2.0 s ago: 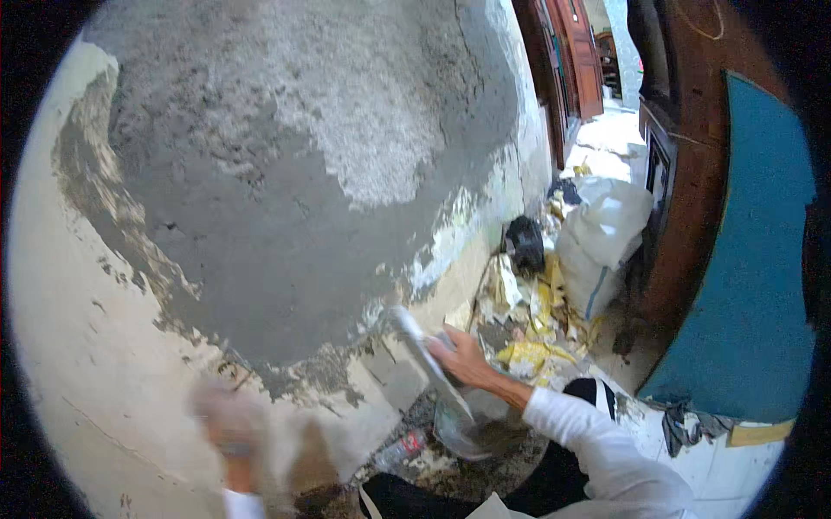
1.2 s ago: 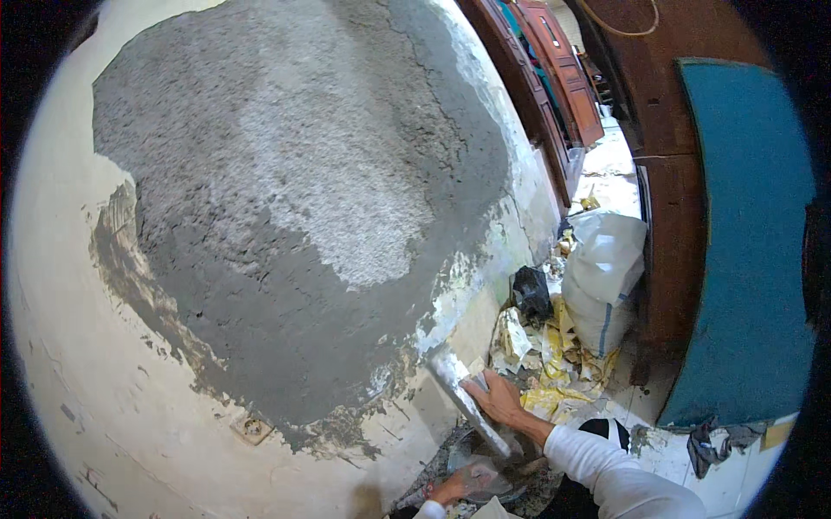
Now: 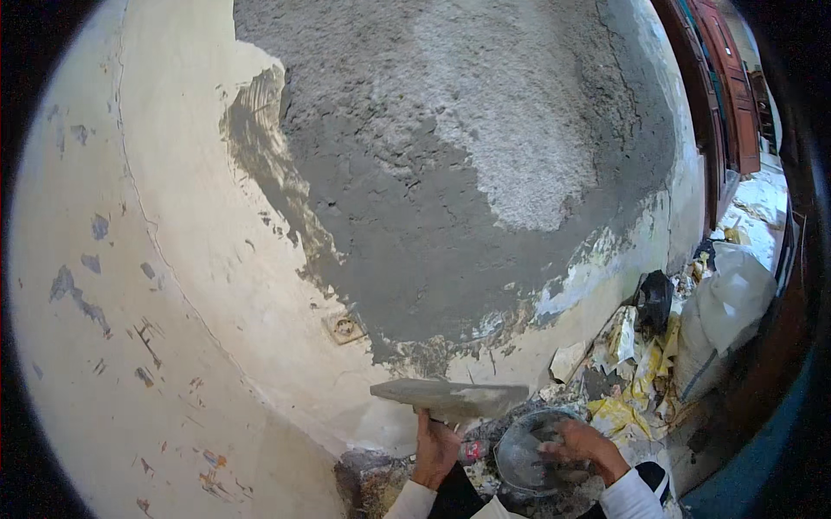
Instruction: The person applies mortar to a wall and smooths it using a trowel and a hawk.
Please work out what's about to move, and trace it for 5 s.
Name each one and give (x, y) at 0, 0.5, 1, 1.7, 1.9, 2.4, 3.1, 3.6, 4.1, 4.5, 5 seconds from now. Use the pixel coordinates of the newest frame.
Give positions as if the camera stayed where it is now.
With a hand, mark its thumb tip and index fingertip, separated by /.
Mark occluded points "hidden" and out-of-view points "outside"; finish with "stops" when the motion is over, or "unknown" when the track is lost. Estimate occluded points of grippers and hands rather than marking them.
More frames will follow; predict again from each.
long rectangular plastering float: (449, 397) (436, 460) (450, 483) (463, 483) (465, 484) (481, 486) hidden hidden hidden hidden hidden
small mortar trowel with wooden handle: (551, 452) (561, 475) (563, 462) (565, 468) (567, 469) (572, 476) (563, 434) (568, 448) (553, 473) (565, 452) (565, 442)
left hand: (420, 409)/(443, 396) (421, 453)/(442, 446) (449, 482)/(469, 489) (461, 485)/(466, 478) (463, 485)/(468, 479) (462, 482)/(481, 476) unknown
right hand: (546, 452)/(552, 430) (573, 476)/(577, 472) (580, 469)/(581, 459) (576, 472)/(581, 466) (567, 481)/(578, 469) (576, 483)/(594, 471) (579, 439)/(575, 431) (577, 466)/(578, 450) (577, 476)/(582, 472) (586, 467)/(593, 456) (575, 453)/(579, 439)

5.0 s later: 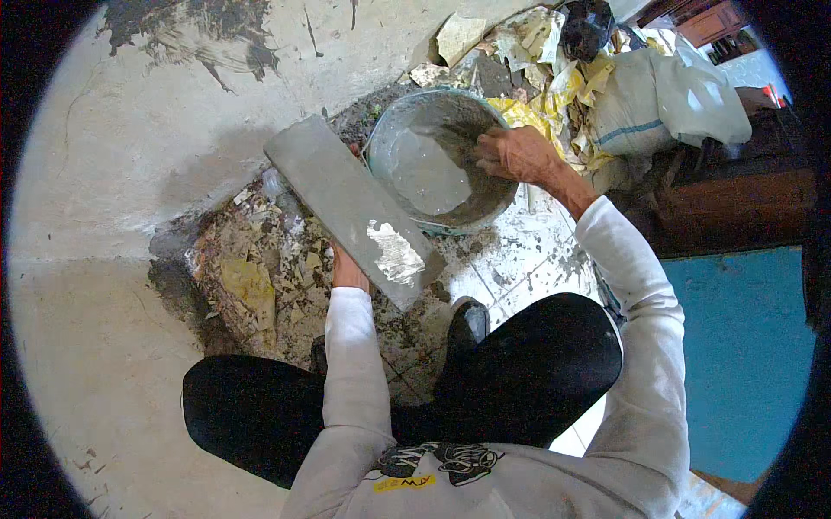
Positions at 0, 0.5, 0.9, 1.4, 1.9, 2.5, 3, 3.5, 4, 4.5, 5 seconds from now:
small mortar trowel with wooden handle: (460, 145) (466, 161) (448, 178) (469, 144) (470, 141) (495, 139) (499, 152) (503, 161) (509, 169) (499, 177) (490, 194)
right hand: (486, 165)/(487, 145) (492, 185)/(498, 165) (509, 194)/(508, 185) (523, 161)/(515, 145) (512, 155)/(504, 143) (525, 152)/(524, 142) (530, 170)/(531, 155) (532, 172)/(534, 155) (539, 178)/(532, 161) (527, 192)/(533, 180) (501, 222)/(494, 204)

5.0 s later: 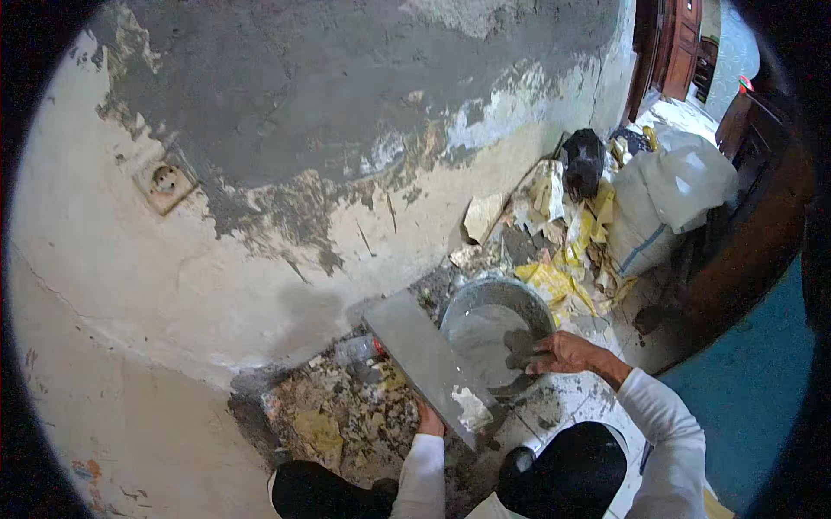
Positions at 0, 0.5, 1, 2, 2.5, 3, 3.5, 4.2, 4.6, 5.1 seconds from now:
long rectangular plastering float: (428, 367) (418, 369) (416, 372) (478, 356) (471, 357) (457, 340) (463, 304) (499, 192) (496, 165) (491, 114)
small mortar trowel with wooden handle: (522, 353) (497, 358) (500, 354) (509, 353) (532, 347) (527, 333) stops
left hand: (419, 380)/(417, 358) (407, 363)/(408, 350) (413, 362)/(415, 350) (440, 340)/(442, 332) (437, 353)/(442, 345) (440, 332)/(446, 318) (443, 299)/(452, 279) (422, 239)/(437, 224) (450, 243)/(441, 236) (462, 146)/(466, 157)
right hand: (533, 374)/(528, 360) (535, 369)/(530, 364) (547, 373)/(542, 367) (533, 388)/(540, 363) (554, 392)/(562, 366) (562, 356)/(547, 334) (509, 367)/(507, 351) (578, 208)/(573, 199) (564, 142)/(557, 135) (542, 104)/(536, 105)

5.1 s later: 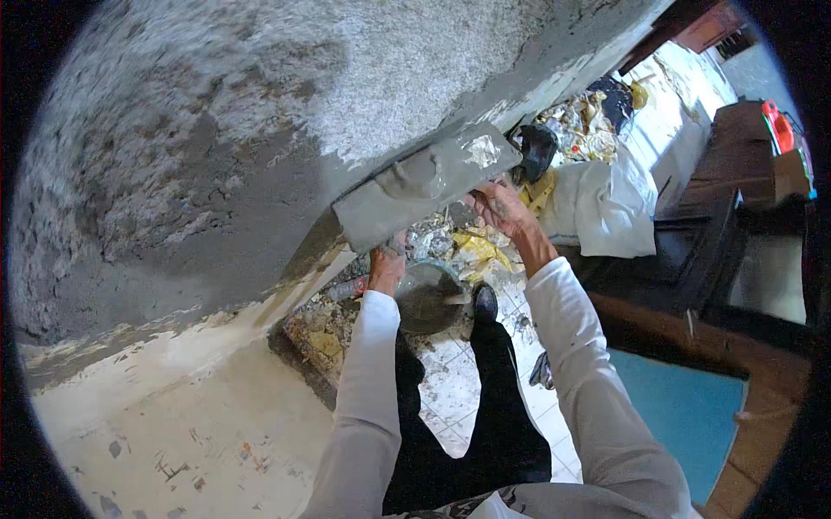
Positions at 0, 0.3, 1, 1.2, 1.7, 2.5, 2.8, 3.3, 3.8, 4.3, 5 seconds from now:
long rectangular plastering float: (426, 186) (415, 185) (405, 181) (409, 169) (397, 152) (370, 64) outside hidden (341, 408) (354, 387) (380, 367)
small mortar trowel with wooden handle: (448, 301) (448, 301) (448, 301) (448, 301) (448, 301) (448, 301) (448, 301) (448, 301) (448, 301) (439, 294) (422, 285)
left hand: (399, 222)/(403, 217) (399, 230)/(395, 217) (386, 221)/(380, 212) (395, 208)/(384, 203) (389, 188)/(377, 180) (353, 92)/(347, 98) outside/(309, 7) unknown
right hand: (471, 186)/(467, 180) (457, 166)/(449, 161) (446, 162)/(438, 162) (452, 155)/(446, 155) (445, 133)/(441, 137) (447, 37)/(438, 56) outside unknown

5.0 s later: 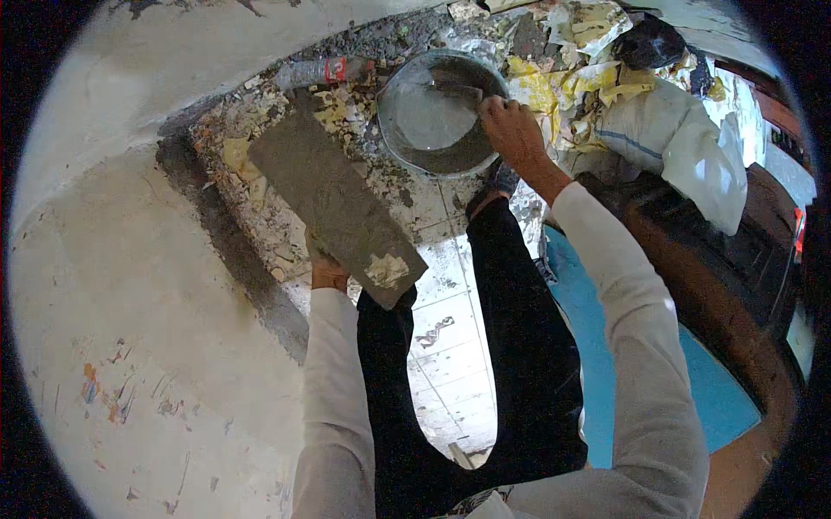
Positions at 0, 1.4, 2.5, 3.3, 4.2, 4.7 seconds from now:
long rectangular plastering float: (338, 208) (397, 172) (387, 131) outside hidden hidden
small mortar trowel with wooden handle: (462, 97) (468, 139) (467, 131) (515, 153) stops
left hand: (307, 216)/(330, 204) (365, 176)/(389, 167) (380, 121)/(397, 110) outside unknown
right hand: (497, 123)/(489, 103) (504, 204)/(515, 183) (481, 214)/(497, 165) (689, 79)/(670, 60) unknown

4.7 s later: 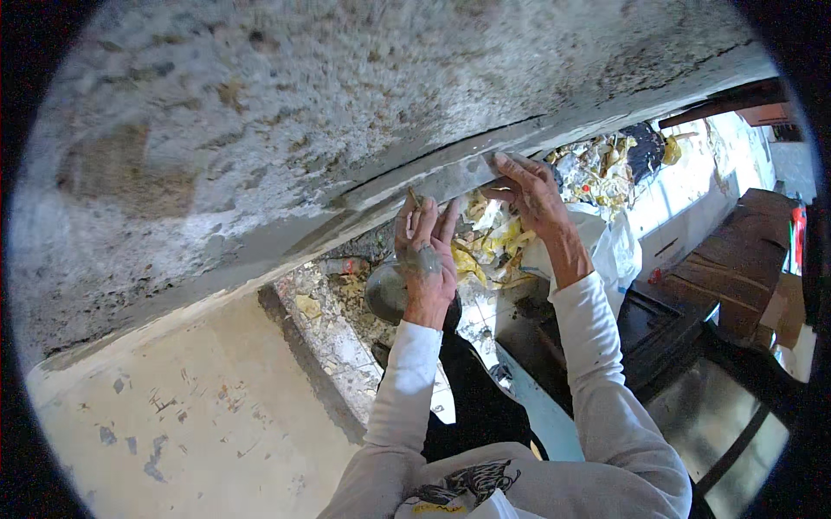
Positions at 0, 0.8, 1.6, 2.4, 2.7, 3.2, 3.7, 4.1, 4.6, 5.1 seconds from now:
long rectangular plastering float: (441, 169) (529, 231) (471, 171) (371, 198) (323, 233) (422, 173) (297, 233) (387, 222) (429, 188) (330, 228)
left hand: (436, 209)/(424, 195) (515, 304)/(507, 265) (155, 311)/(137, 312) (178, 304)/(155, 302) (173, 303)/(152, 298) (183, 301)/(160, 302) (187, 306)/(164, 307) (181, 303)/(163, 308) (178, 301)/(160, 310) (184, 297)/(165, 311)
right hand: (504, 157)/(489, 159) (564, 232)/(540, 214) (497, 172)/(495, 159) (378, 197)/(403, 193) (325, 237)/(351, 231) (438, 177)/(461, 175) (299, 239)/(331, 234) (400, 214)/(410, 206) (447, 183)/(456, 186) (330, 231)/(355, 229)

